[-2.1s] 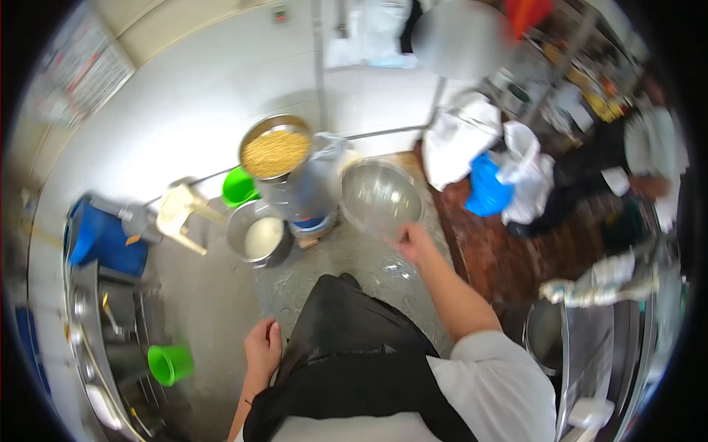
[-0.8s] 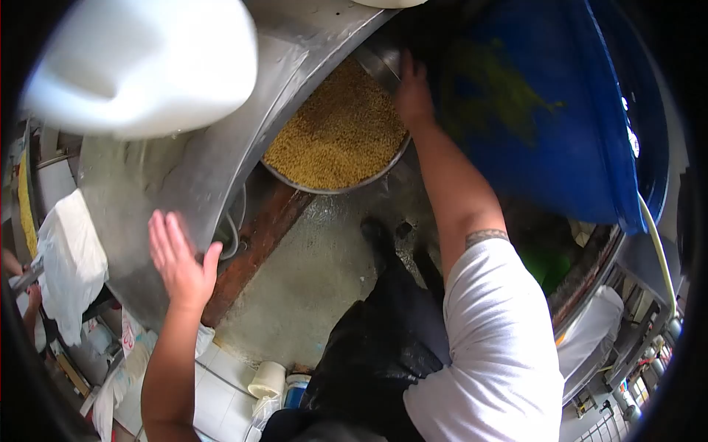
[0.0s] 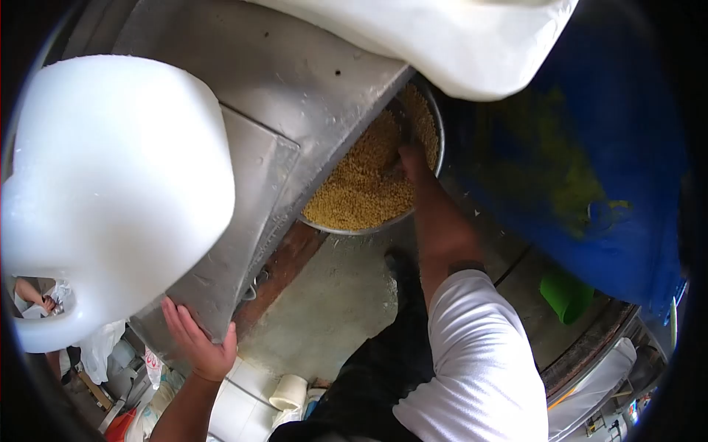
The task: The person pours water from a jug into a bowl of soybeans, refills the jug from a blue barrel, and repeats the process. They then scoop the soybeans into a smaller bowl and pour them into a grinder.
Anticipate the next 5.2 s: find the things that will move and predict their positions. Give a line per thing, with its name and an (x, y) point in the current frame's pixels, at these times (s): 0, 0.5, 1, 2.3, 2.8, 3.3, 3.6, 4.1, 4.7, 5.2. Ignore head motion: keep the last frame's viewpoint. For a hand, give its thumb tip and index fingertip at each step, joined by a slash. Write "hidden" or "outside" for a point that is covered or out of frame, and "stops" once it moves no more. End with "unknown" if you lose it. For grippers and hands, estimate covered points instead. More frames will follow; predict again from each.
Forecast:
metal colander bowl: (385, 141) (377, 134) (387, 139) (283, 402) outside outside outside outside (292, 408) (359, 390)
left hand: (226, 324)/(180, 301) (234, 325)/(180, 302) (234, 325)/(175, 306) outside outside outside outside outside outside outside
right hand: (399, 142)/(408, 129) (394, 141)/(395, 137) (420, 183)/(420, 178) outside outside outside outside outside outside outside

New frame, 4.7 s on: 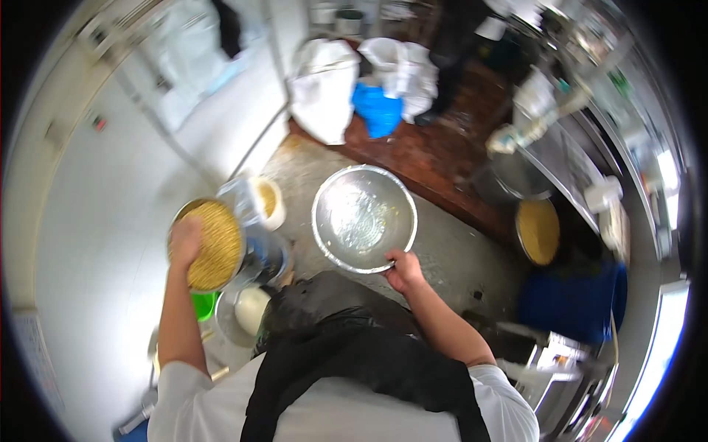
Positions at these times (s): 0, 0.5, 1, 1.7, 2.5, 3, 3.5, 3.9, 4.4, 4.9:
metal colander bowl: (364, 219) (455, 273) (501, 302) (544, 254) (546, 238) (546, 238) (546, 238) (546, 238) (546, 238) hidden
white plastic jug scoop: (603, 194) (603, 194) (603, 194) (603, 194) (609, 199) (625, 292) (601, 299) (604, 301) (631, 268) (551, 214)
left hand: (192, 216)/(189, 218) (423, 216)/(420, 233) (532, 230)/(526, 235) (551, 203)/(548, 209) (593, 207)/(590, 210) (582, 210)/(578, 213) (589, 222)/(586, 222) (584, 230)/(580, 230) (563, 238)/(556, 241) (514, 264)/(506, 269)
right hand: (388, 252)/(388, 237) (497, 315)/(498, 304) (530, 312)/(526, 309) (570, 261)/(568, 260) (612, 191)/(610, 196) (626, 287)/(627, 287) (598, 298)/(600, 298) (610, 298)/(604, 303) (633, 273)/(634, 274) (569, 207)/(568, 203)

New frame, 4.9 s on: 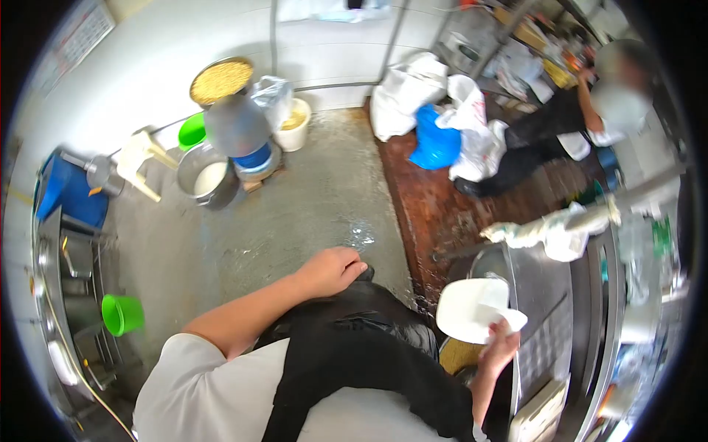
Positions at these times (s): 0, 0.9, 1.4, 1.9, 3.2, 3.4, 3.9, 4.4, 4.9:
white plastic jug scoop: (476, 311) (298, 77) (234, 40) (224, 36) (221, 35) (221, 36) (225, 39) stops
left hand: (364, 267)/(353, 267) (219, 125)/(218, 135) (196, 90)/(195, 97) (194, 75)/(188, 73) (200, 75)/(196, 83) stops
right hand: (503, 320)/(505, 317) (300, 62)/(307, 61) (231, 18)/(243, 15) (216, 20)/(230, 12) (213, 21)/(225, 10) (213, 21)/(225, 12) (215, 25)/(229, 16) stops

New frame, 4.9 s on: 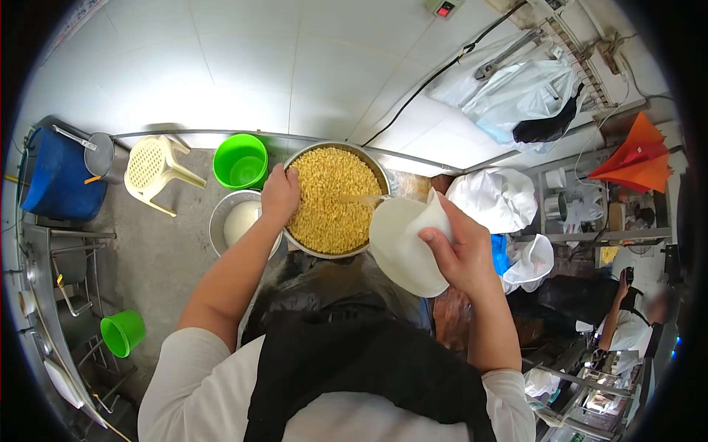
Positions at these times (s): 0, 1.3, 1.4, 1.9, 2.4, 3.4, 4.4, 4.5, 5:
white plastic jug scoop: (412, 243) (407, 245) (407, 245) (406, 248) (405, 249) (409, 237) (355, 254) (353, 258) (356, 274)
left hand: (293, 167)/(285, 169) (295, 166)/(283, 168) (295, 166)/(283, 169) (295, 168)/(284, 170) (297, 168)/(285, 171) (302, 171)/(282, 156) (339, 233)/(316, 207) (337, 236)/(312, 212) (340, 239)/(315, 220)
right hand: (420, 229)/(437, 192) (413, 229)/(431, 191) (414, 228)/(431, 191) (411, 229)/(428, 191) (407, 230)/(425, 194) (440, 224)/(466, 184) (401, 226)/(396, 210) (396, 234)/(391, 213) (390, 247)/(383, 214)

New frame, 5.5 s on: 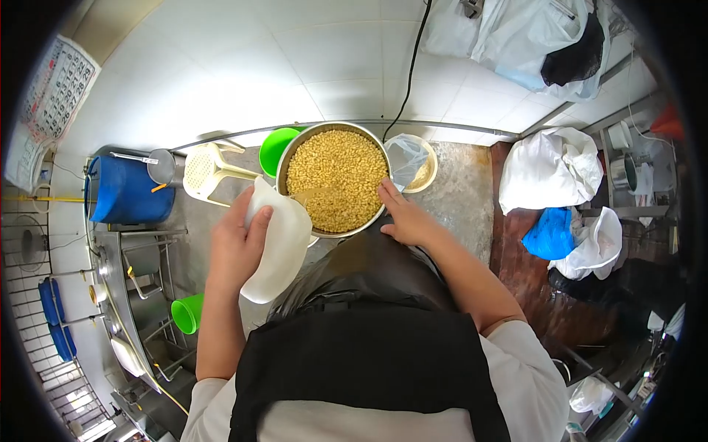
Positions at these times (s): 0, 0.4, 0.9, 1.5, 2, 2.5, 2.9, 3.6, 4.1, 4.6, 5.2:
white plastic jug scoop: (275, 241) (268, 239) (271, 236) (272, 234) (267, 233) (267, 228) (272, 229) (275, 227) (276, 228) (284, 229) (294, 234)
left hand: (267, 206)/(254, 187) (262, 196)/(251, 177) (261, 192)/(250, 174) (262, 187)/(252, 172) (262, 182)/(252, 164) (266, 181)/(254, 166) (271, 180)/(261, 163) (270, 176)/(263, 161) (272, 175)/(263, 159) (279, 176)/(272, 164) (265, 177)/(255, 167)

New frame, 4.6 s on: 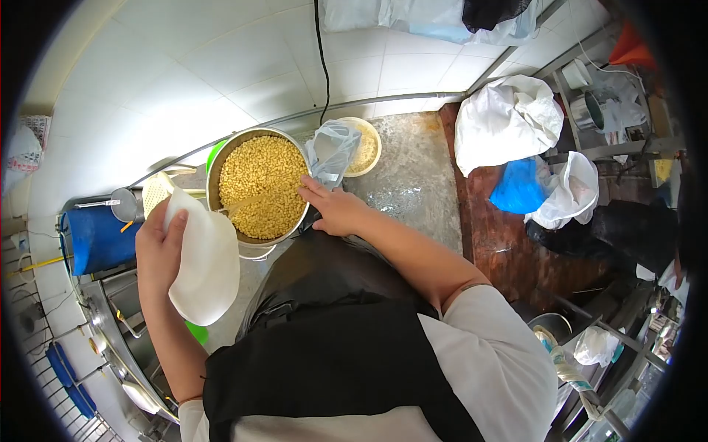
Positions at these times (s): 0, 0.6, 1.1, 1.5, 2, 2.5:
white plastic jug scoop: (201, 256) (212, 258) (223, 281) (233, 314) (258, 329) (293, 300)
left hand: (181, 210)/(178, 197) (171, 214)/(165, 205) (171, 282)/(178, 283) (209, 313)/(214, 316) (258, 327)/(261, 334) (303, 305)/(293, 309)

